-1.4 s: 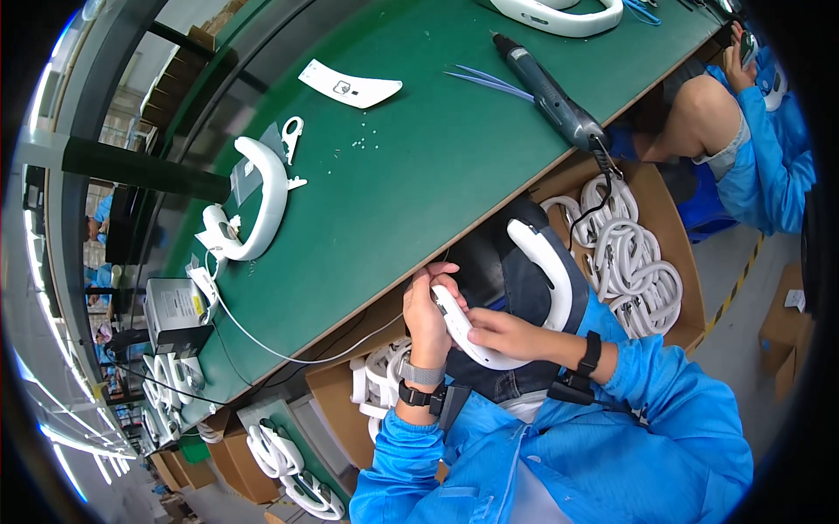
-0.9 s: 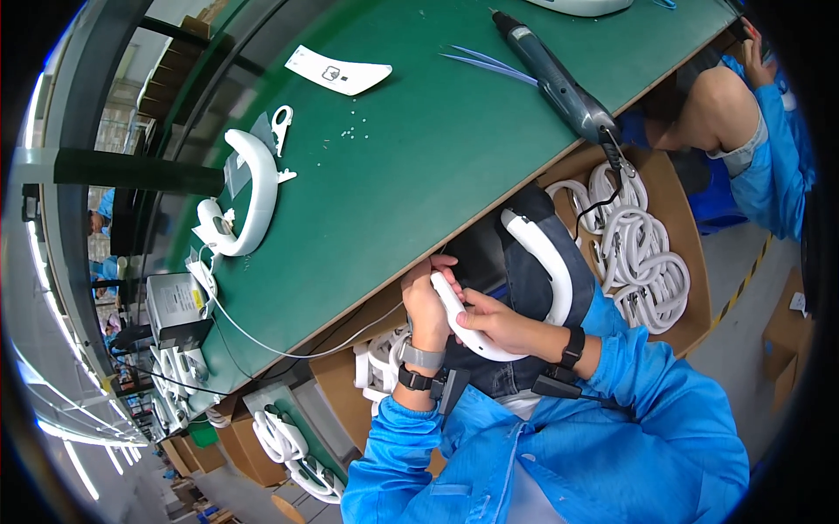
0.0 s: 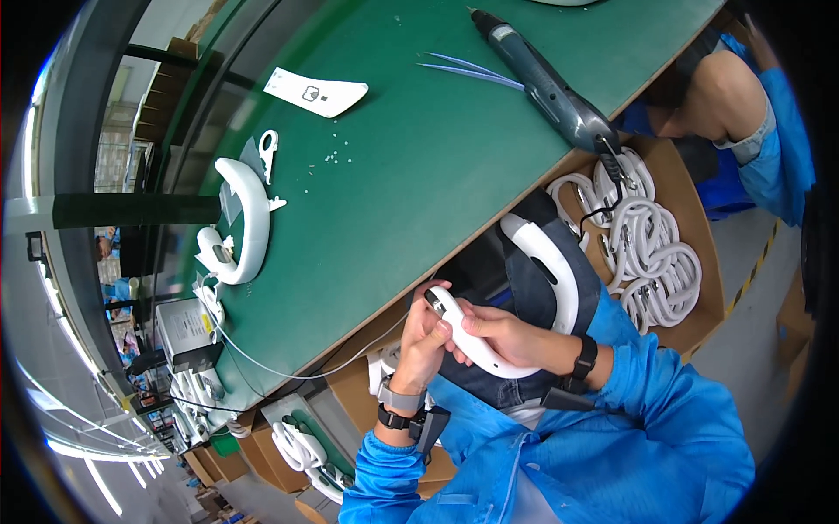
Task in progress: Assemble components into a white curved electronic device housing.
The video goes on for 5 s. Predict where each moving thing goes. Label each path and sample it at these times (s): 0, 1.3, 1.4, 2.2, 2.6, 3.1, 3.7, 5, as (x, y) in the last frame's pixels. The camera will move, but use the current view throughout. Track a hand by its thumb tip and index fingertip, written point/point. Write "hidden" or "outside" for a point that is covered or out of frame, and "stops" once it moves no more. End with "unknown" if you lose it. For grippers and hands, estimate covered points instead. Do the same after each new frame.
white U-shaped neck fan with gray tips: (498, 365) (505, 360) (504, 361) (483, 337) (478, 347) (516, 313) (503, 302) (466, 344)
left hand: (446, 322)/(445, 281) (461, 331)/(450, 282) (463, 338)/(451, 286) (401, 298)/(445, 278) (447, 307)/(456, 259) (474, 330)/(472, 288) (477, 335)/(478, 307) (404, 290)/(430, 272)
right hand: (461, 316)/(444, 323) (479, 343)/(468, 320) (475, 343)/(462, 324) (515, 376)/(508, 359) (504, 403)/(483, 378) (489, 366)/(487, 333) (452, 345)/(459, 320) (482, 378)/(470, 362)

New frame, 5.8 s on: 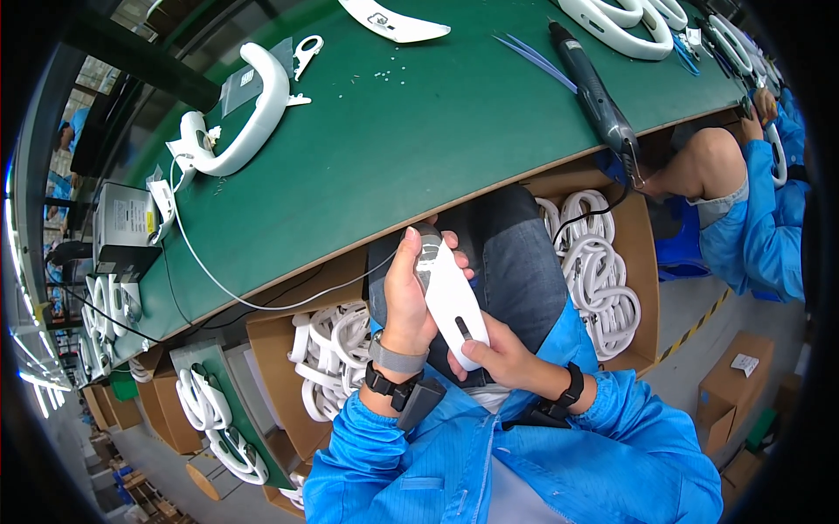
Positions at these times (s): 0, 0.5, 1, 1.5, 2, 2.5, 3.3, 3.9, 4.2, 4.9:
white U-shaped neck fan with gray tips: (452, 303) (453, 302) (453, 303) (453, 302) (451, 302) (461, 340) (434, 282) (400, 337) (400, 335) (421, 331)

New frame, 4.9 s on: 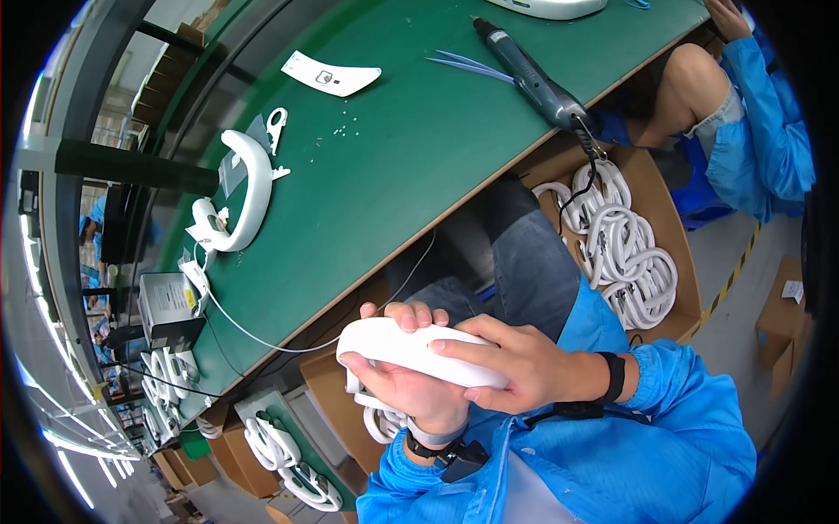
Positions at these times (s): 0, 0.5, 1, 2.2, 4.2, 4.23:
white U-shaped neck fan with gray tips: (416, 350) (414, 351) (412, 354) (473, 296) (479, 291) (479, 291)
left hand: (339, 354)/(367, 305) (340, 355)/(372, 312) (338, 357)/(369, 313) (485, 348)/(482, 310) (450, 241)/(467, 222) (449, 241)/(466, 222)
right hand: (472, 389)/(437, 345) (472, 390)/(434, 347) (470, 393)/(433, 352) (506, 354)/(508, 280) (495, 332)/(481, 323) (495, 332)/(481, 323)

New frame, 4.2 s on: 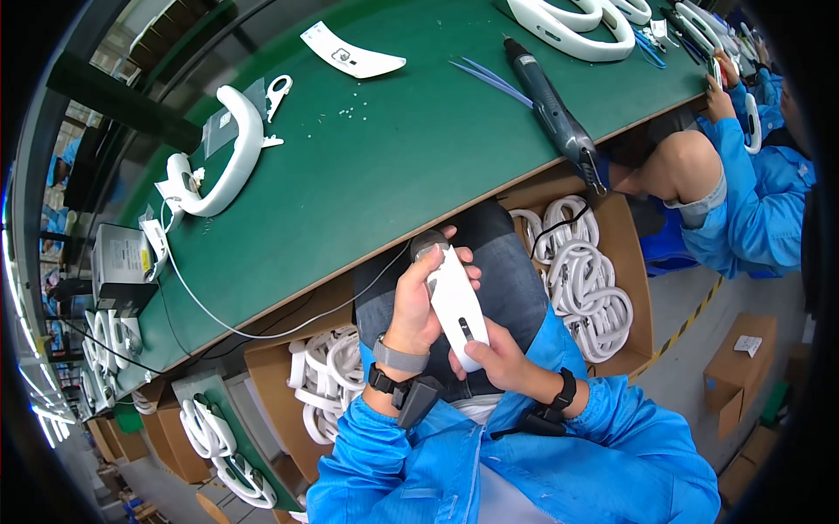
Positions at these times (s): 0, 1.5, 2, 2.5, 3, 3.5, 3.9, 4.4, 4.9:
white U-shaped neck fan with gray tips: (455, 301) (450, 307) (451, 307) (452, 307) (453, 308) (449, 308) (401, 350) (391, 315) (459, 371)
left hand: (434, 247)/(452, 231) (419, 251)/(438, 241) (422, 252)/(438, 235) (424, 253)/(440, 235) (425, 252)/(440, 234) (418, 260)/(429, 240) (316, 320)/(332, 278) (441, 395)/(434, 325) (427, 407)/(442, 390)
right hand: (465, 344)/(450, 334) (462, 341)/(449, 335) (462, 342)/(449, 335) (464, 342)/(448, 334) (465, 342)/(449, 336) (461, 348)/(448, 333) (447, 408)/(437, 378) (459, 403)/(468, 343) (490, 409)/(425, 325)

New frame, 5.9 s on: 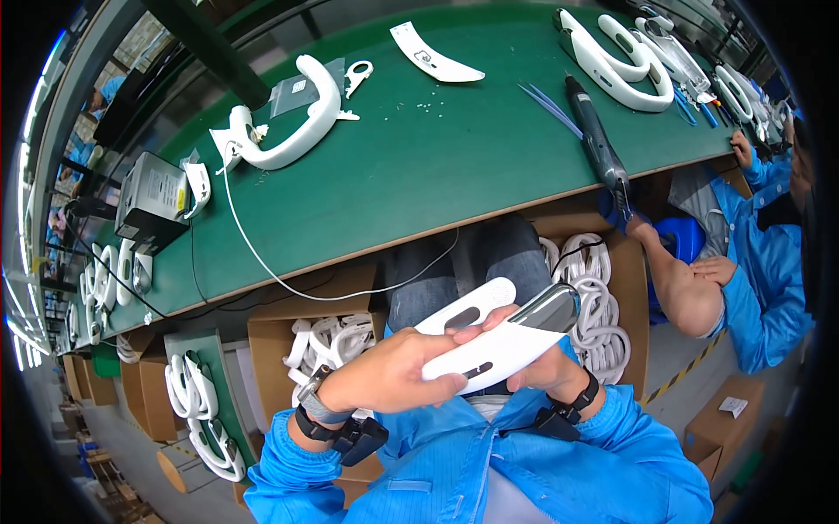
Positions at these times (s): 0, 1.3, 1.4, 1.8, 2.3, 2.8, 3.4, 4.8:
white U-shaped neck fan with gray tips: (496, 345) (486, 349) (485, 349) (433, 401) (414, 361) (430, 350) (435, 340) (437, 340)
left hand: (458, 384)/(473, 362) (450, 386)/(465, 362) (447, 386)/(463, 362) (411, 366)/(388, 379) (382, 312)/(395, 322) (401, 292)/(411, 311) (404, 279)/(415, 302) (405, 279)/(416, 302)
right hand: (511, 391)/(482, 323) (502, 398)/(470, 329) (500, 400)/(466, 331) (514, 333)/(500, 322) (445, 410)/(408, 366) (449, 390)/(422, 350) (455, 381)/(430, 334) (455, 380)/(431, 334)

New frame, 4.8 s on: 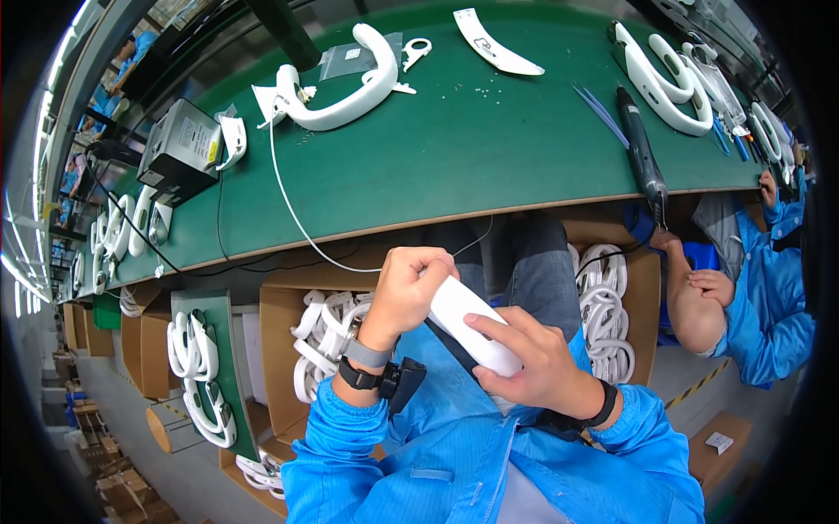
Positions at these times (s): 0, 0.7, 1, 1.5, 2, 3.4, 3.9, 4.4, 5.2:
white U-shaped neck fan with gray tips: (472, 324) (545, 284) (522, 289) (486, 322) (482, 322) (477, 321) (360, 365) (370, 343) hidden
left hand: (447, 258)/(452, 283) (516, 361)/(513, 312) (467, 279)/(464, 244) (461, 253)/(466, 238) (461, 254)/(466, 239) (417, 300)/(464, 263) (380, 426)/(371, 404) (392, 369)/(383, 363) (365, 320)/(371, 316)
right hand: (483, 367)/(471, 316) (552, 319)/(531, 286) (524, 351)/(505, 320) (498, 367)/(479, 347) (495, 367)/(478, 349) (510, 384)/(475, 358) (413, 379)/(397, 359) (477, 344)/(463, 327) (589, 324)/(583, 323)

